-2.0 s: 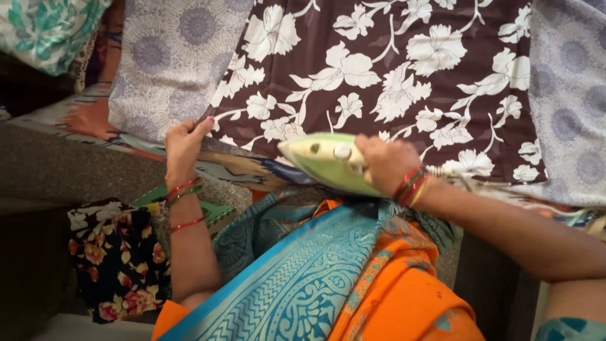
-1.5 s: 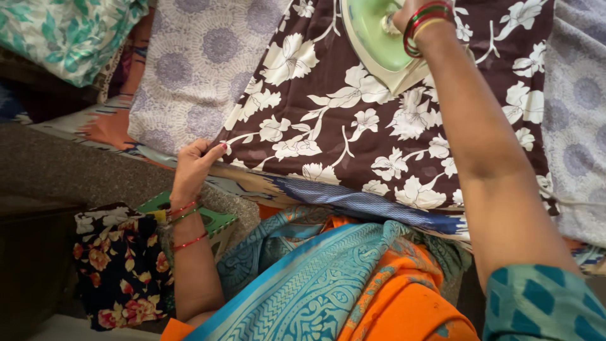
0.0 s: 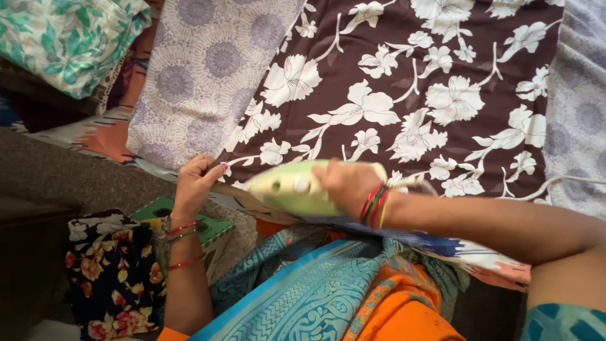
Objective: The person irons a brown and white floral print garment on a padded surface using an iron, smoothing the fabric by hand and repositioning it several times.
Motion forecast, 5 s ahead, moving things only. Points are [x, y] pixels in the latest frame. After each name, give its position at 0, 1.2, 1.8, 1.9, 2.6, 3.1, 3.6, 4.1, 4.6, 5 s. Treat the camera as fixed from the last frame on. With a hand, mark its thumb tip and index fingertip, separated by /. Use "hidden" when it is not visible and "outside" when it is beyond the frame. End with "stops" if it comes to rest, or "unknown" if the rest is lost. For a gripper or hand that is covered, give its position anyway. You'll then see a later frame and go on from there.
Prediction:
green and cream electric iron: [308, 189] [460, 77] [429, 224] [439, 199] [475, 219] [576, 239] [447, 231] [566, 243] [554, 107] [537, 149]
brown and white floral garment: [398, 90] [386, 108] [400, 123] [402, 122] [371, 128] [368, 129] [363, 137] [371, 127] [387, 113] [395, 105]
left hand: [223, 166]/[217, 173] [219, 168]/[218, 174] [218, 170]/[218, 171] [219, 168]/[219, 169] [203, 171]/[200, 176] [208, 169]/[209, 170] [208, 169]/[208, 173] [212, 173]/[212, 174] [209, 172]/[209, 177] [218, 166]/[218, 170]
right hand: [328, 180]/[325, 168] [473, 71]/[501, 55] [455, 236]/[458, 220] [464, 208]/[479, 184] [499, 223]/[508, 213] outside [464, 235]/[467, 232] [597, 249]/outside [582, 104]/[598, 97] [554, 149]/[581, 144]

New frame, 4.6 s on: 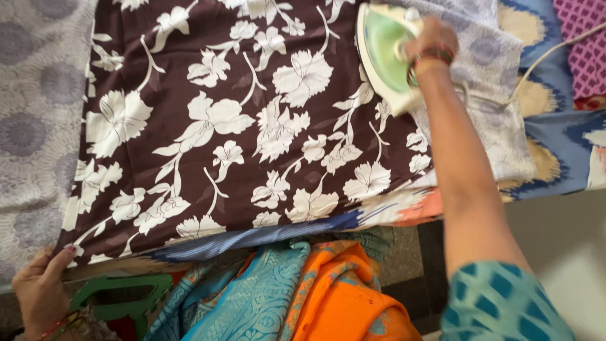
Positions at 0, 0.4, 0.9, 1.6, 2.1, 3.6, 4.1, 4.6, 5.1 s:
green and cream electric iron: [393, 52] [392, 96] [358, 75] [373, 161] [330, 69] [290, 75] [278, 169] [227, 62] [197, 192]
brown and white floral garment: [256, 109] [257, 100] [251, 97] [254, 83] [255, 76] [235, 92] [226, 97] [234, 122] [217, 95]
left hand: [68, 251]/[73, 255] [77, 239]/[82, 242] [80, 246]/[81, 248] [77, 238]/[81, 238] [90, 214]/[90, 216] [66, 229]/[66, 233] [62, 235]/[57, 246] [76, 230]/[73, 234] [73, 234]/[67, 241]
right hand: [411, 42]/[421, 31] [403, 92]/[423, 79] [367, 68]/[387, 56] [397, 161]/[402, 144] [344, 57]/[347, 40] [302, 66]/[312, 46] [287, 168]/[298, 146] [235, 44]/[242, 24] [211, 182]/[224, 162]

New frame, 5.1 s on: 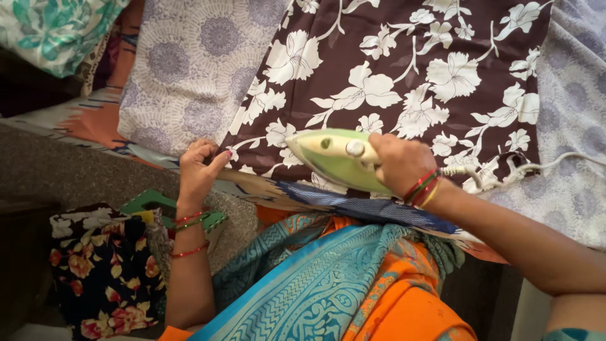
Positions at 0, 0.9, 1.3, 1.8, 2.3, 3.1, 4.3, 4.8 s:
green and cream electric iron: [343, 159] [308, 169] [406, 99] [451, 203] outside outside outside outside
brown and white floral garment: [398, 85] [393, 92] [375, 120] [372, 99] [362, 102] [381, 59] [395, 73] [413, 64]
left hand: [227, 155]/[219, 158] [227, 149]/[219, 154] [225, 144]/[218, 149] [215, 136]/[213, 138] [207, 134]/[204, 136] [215, 120]/[203, 115] [240, 118]/[232, 119] [231, 103]/[231, 98]
right hand: [364, 156]/[377, 143] [326, 160]/[320, 144] [421, 91]/[434, 73] [476, 200]/[473, 190] outside outside [508, 168]/[512, 168] [555, 185]/[559, 170]

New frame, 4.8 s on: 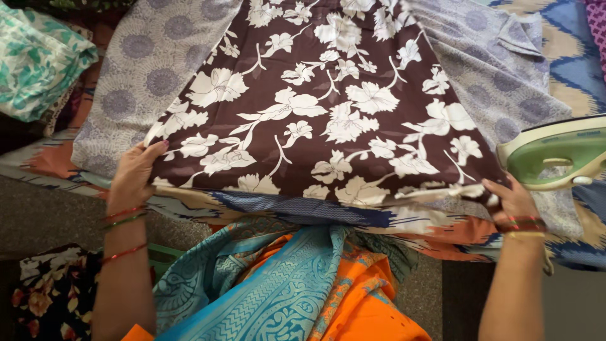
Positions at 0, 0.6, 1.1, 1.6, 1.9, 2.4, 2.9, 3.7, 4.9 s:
green and cream electric iron: [559, 156] [559, 156] [559, 156] [559, 156] [559, 156] [559, 156] [559, 156] [525, 133] [424, 144]
brown and white floral garment: [324, 95] [318, 147] [323, 121] [320, 91] [326, 101] [326, 102] [323, 117] stops
left hand: [163, 145]/[166, 141] [154, 234]/[159, 232] [167, 154]/[151, 146] [244, 19]/[236, 22] [248, 7]/[241, 7] [244, 19]/[234, 9] [236, 133]/[225, 111] [178, 150]/[152, 131] [169, 137]/[152, 125]
right hand: [486, 181]/[489, 167] [473, 273]/[476, 251] [492, 202]/[499, 193] [392, 45]/[391, 34] [422, 21]/[415, 20] [419, 72]/[431, 71] [420, 154]/[428, 147] [539, 141]/[557, 132] [439, 142]/[451, 123]

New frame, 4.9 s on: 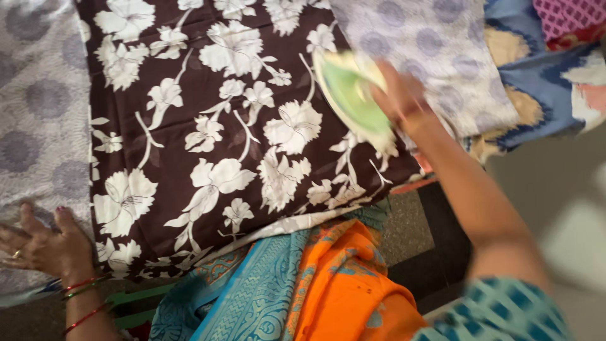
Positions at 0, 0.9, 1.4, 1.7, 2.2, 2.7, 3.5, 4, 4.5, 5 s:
green and cream electric iron: [358, 97] [330, 83] [320, 75] [283, 18] [327, 26] [347, 30] [363, 38] [357, 67] [311, 18] [287, 14]
left hand: [59, 208]/[23, 205] [61, 209]/[30, 208] [77, 211]/[40, 207] [71, 208]/[33, 203] [79, 210]/[43, 205] [76, 212]/[41, 207] [76, 210]/[43, 205] [83, 210]/[51, 207] stops
right hand: [372, 89]/[379, 61] [341, 74]/[341, 39] [332, 66]/[340, 44] [285, 2]/outside [335, 12]/outside [358, 18]/outside [374, 30]/[383, 1] [372, 63]/[380, 40] [320, 3]/outside [297, 1]/outside

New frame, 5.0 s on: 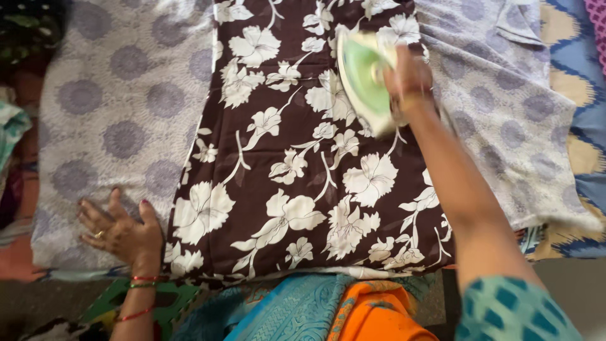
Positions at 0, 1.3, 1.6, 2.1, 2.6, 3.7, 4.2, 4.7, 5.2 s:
green and cream electric iron: [371, 78] [345, 76] [363, 200] [286, 90] [295, 230] [316, 177] [300, 27] [309, 133] [257, 14]
left hand: [142, 204]/[114, 193] [144, 204]/[116, 191] [140, 211]/[112, 198] [140, 201]/[111, 190] [140, 208]/[108, 198] [126, 206]/[110, 194] [135, 204]/[115, 193] [140, 205]/[117, 193] [147, 203]/[123, 191]
right hand: [385, 70]/[398, 51] [355, 62]/[365, 47] [383, 201]/[381, 170] [290, 76]/[306, 68] [320, 230]/[308, 203] [324, 179]/[330, 151] [304, 10]/outside [325, 134]/[328, 106] outside

